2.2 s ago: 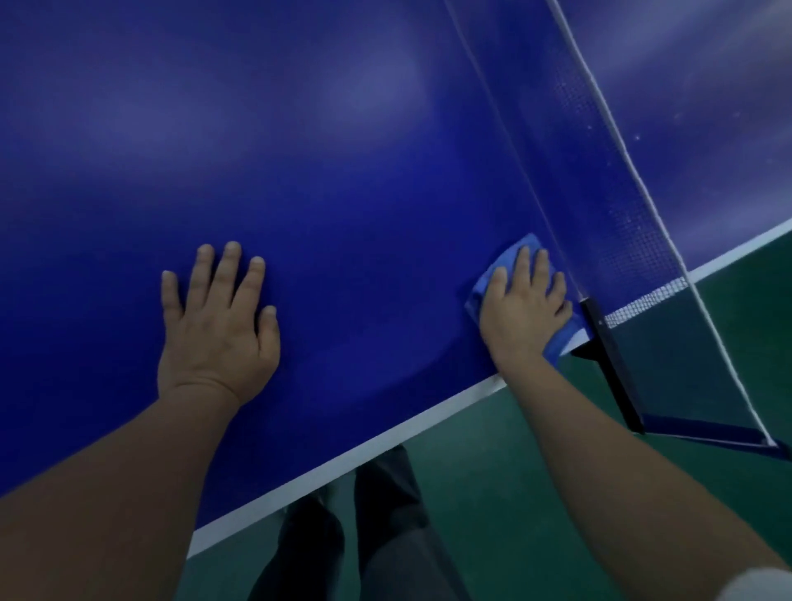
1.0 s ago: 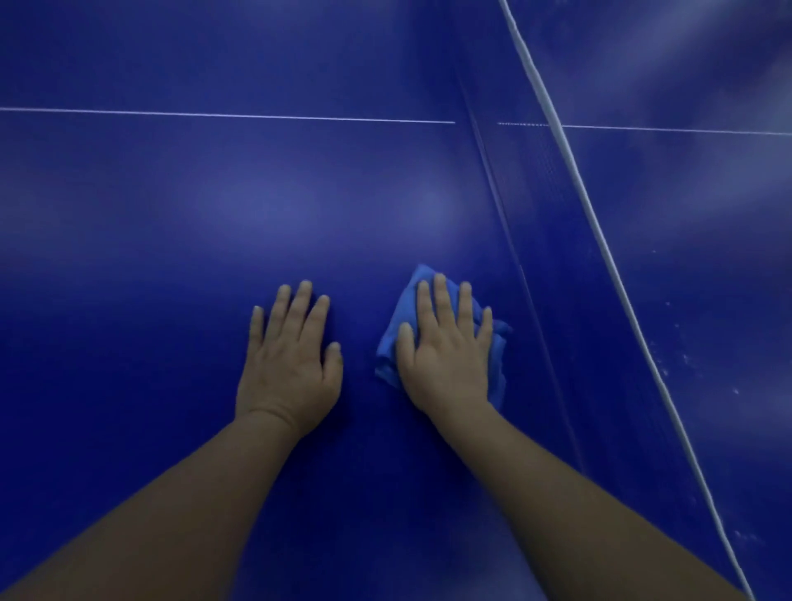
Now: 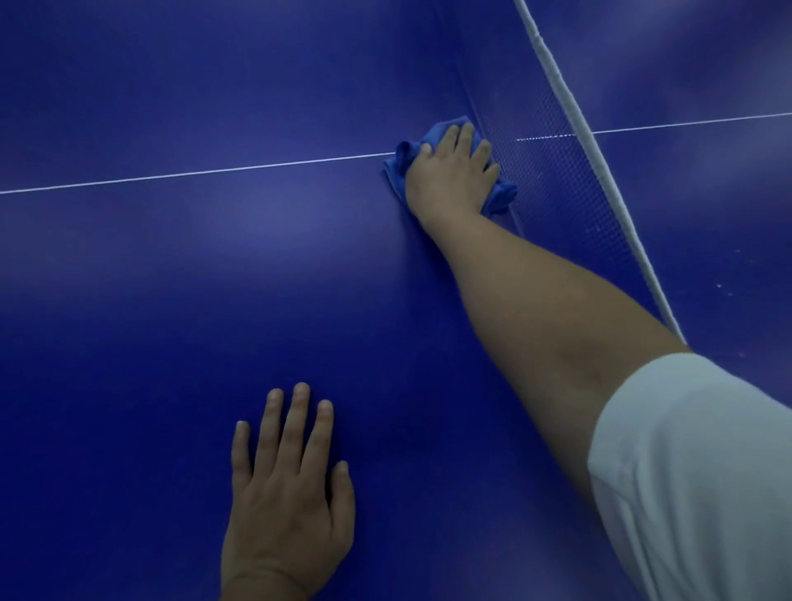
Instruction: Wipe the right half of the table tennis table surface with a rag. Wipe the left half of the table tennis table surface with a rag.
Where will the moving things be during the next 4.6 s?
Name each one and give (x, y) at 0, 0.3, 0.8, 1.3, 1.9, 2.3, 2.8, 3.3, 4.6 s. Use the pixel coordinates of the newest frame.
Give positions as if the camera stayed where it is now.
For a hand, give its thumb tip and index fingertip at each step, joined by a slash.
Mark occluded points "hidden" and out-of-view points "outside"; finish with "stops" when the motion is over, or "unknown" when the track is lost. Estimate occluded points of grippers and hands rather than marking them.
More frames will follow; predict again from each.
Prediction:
blue rag: (448, 170) (475, 221) (522, 405) outside outside outside outside outside outside
left hand: (340, 465)/(321, 408) (340, 466)/(322, 408) (338, 469)/(314, 399) outside outside outside outside outside outside
right hand: (431, 148)/(461, 128) (458, 199)/(488, 178) (497, 387)/(541, 356) (566, 584)/(619, 549) outside outside outside outside outside

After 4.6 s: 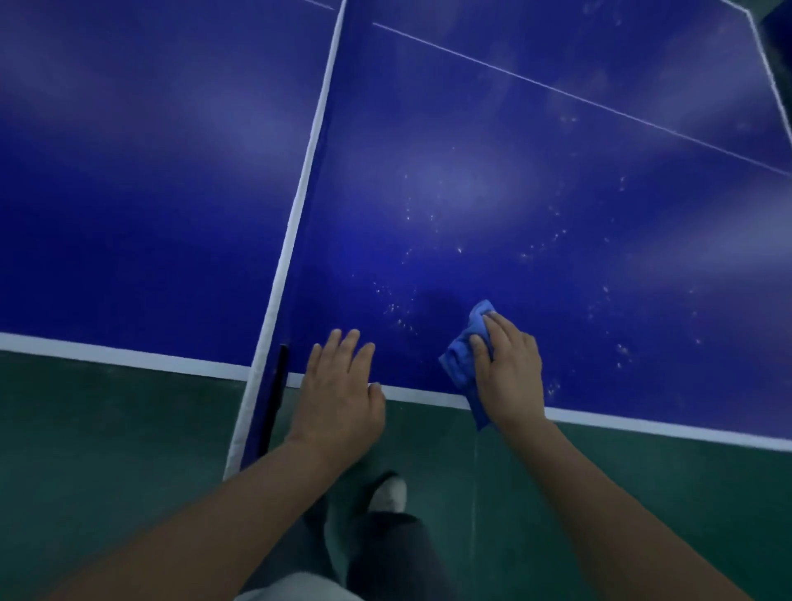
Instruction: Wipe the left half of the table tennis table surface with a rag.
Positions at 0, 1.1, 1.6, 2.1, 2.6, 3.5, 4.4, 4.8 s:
blue rag: (478, 359) (415, 261) (347, 279) (326, 312) (350, 331) (395, 333) (531, 311) (465, 252)
left hand: (374, 375)/(367, 330) (323, 422)/(280, 401) (317, 427)/(275, 404) (318, 427)/(276, 404) (315, 428)/(277, 403) (345, 371)/(317, 349) (366, 327)/(326, 310) (362, 330)/(324, 312)
right hand: (477, 340)/(485, 320) (396, 256)/(401, 226) (325, 286)/(307, 268) (314, 325)/(293, 333) (334, 339)/(314, 333) (365, 340)/(365, 302) (508, 295)/(526, 274) (441, 255)/(437, 224)

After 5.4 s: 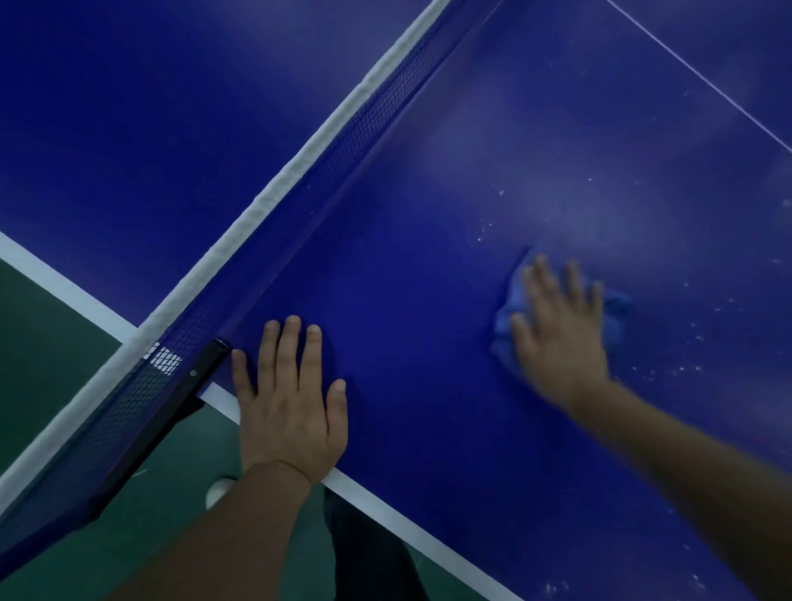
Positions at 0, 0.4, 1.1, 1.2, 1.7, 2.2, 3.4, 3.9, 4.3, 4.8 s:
blue rag: (557, 318) (440, 265) (631, 273) (645, 276) (667, 245) (456, 154) (672, 170) (560, 32) (567, 19) (668, 105)
left hand: (332, 374)/(303, 327) (328, 372)/(299, 324) (337, 379)/(305, 329) (336, 375)/(305, 329) (416, 250)/(395, 209) (422, 247)/(398, 204) (474, 196)/(460, 150) (466, 210)/(457, 171) (463, 212)/(453, 173) (472, 199)/(456, 170)
right hand: (514, 311)/(527, 269) (412, 270)/(396, 231) (610, 240)/(636, 214) (631, 234)/(667, 224) (642, 214)/(663, 197) (428, 163)/(409, 129) (645, 150)/(660, 125) (532, 20)/outside outside (658, 66)/(687, 60)

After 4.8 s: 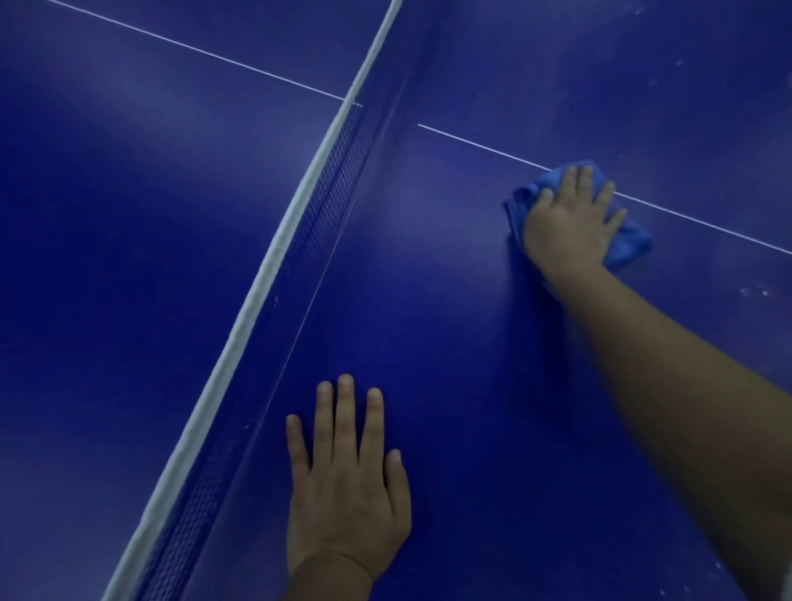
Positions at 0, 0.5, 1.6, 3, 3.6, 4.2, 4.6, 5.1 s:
blue rag: (574, 223) (521, 209) (568, 303) (692, 397) (718, 507) (698, 556) outside outside
left hand: (388, 442)/(364, 393) (389, 452)/(363, 394) (389, 450)/(361, 391) (402, 459)/(363, 389) outside outside outside outside
right hand: (548, 193)/(575, 172) (488, 197)/(507, 165) (524, 310)/(528, 266) (646, 379)/(670, 333) (667, 474)/(701, 429) (645, 523)/(684, 475) outside/(672, 590) outside

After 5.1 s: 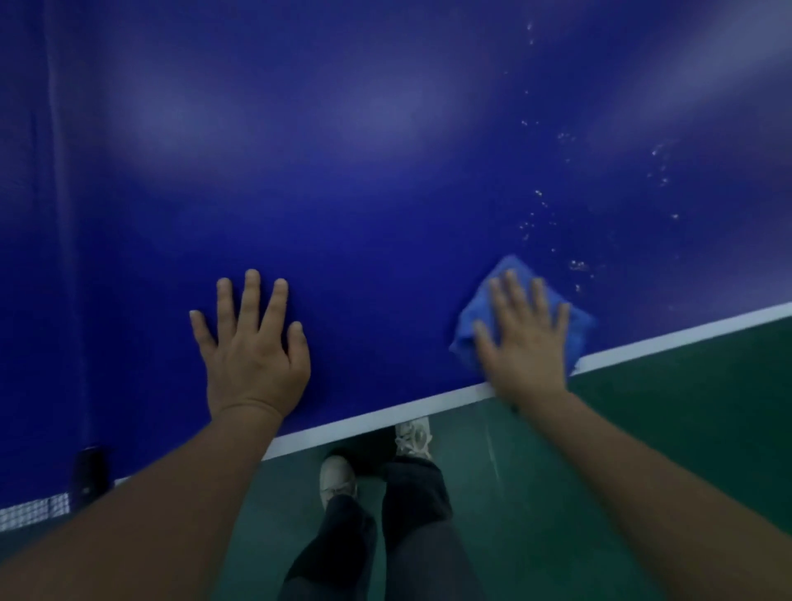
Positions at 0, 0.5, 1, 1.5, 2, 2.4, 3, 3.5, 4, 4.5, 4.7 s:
blue rag: (519, 325) (442, 346) (464, 346) (557, 326) (463, 279) (641, 265) (630, 282) (644, 293) (595, 250) (405, 238) (543, 144)
left hand: (294, 323)/(273, 281) (293, 321)/(272, 278) (310, 331)/(275, 278) (416, 342)/(386, 293) (411, 344)/(384, 302) (413, 345)/(386, 300) (415, 346)/(387, 300) (419, 345)/(390, 296) (410, 349)/(384, 305) (410, 349)/(376, 307) (415, 336)/(379, 304)
right hand: (476, 323)/(493, 281) (399, 364)/(403, 314) (425, 361)/(427, 309) (515, 321)/(529, 282) (422, 286)/(424, 246) (617, 233)/(646, 220) (604, 243)/(637, 231) (615, 262)/(644, 244) (559, 235)/(580, 206) (369, 252)/(361, 215) (512, 139)/(521, 108)

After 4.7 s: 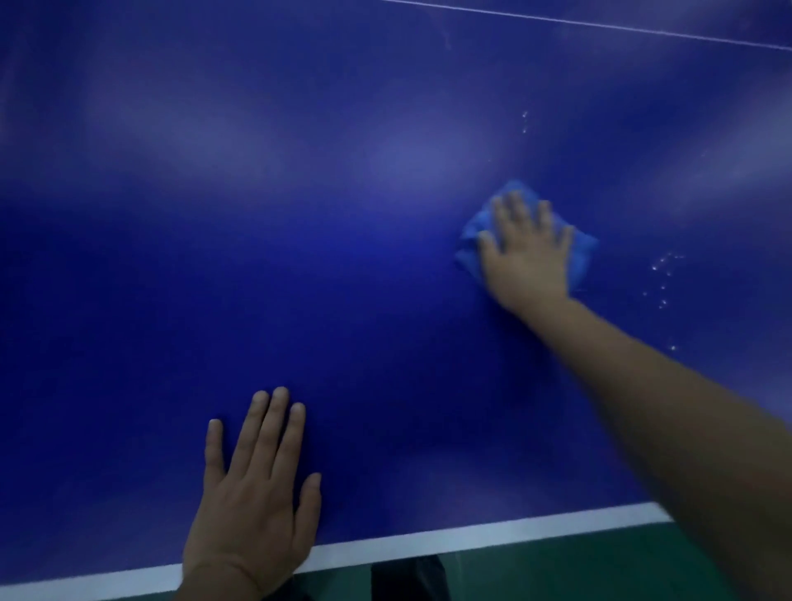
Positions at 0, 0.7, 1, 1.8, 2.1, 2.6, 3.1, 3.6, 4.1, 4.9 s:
blue rag: (523, 244) (640, 281) (502, 284) (479, 182) (585, 171) (615, 181) (604, 174) (427, 108) (462, 112) (476, 44)
left hand: (314, 464)/(291, 409) (314, 474)/(288, 410) (339, 387)/(312, 341) (364, 283)/(332, 243) (363, 284)/(332, 241) (364, 265)/(326, 220) (367, 180)/(327, 147) (366, 186)/(329, 155) (365, 183)/(331, 153) (364, 193)/(331, 162)
right hand: (488, 235)/(504, 201) (604, 249)/(634, 235) (465, 295)/(459, 256) (446, 182)/(441, 150) (548, 150)/(575, 131) (580, 153)/(609, 139) (566, 156)/(586, 139) (398, 111)/(394, 81) (433, 116)/(430, 90) (448, 35)/(458, 12)

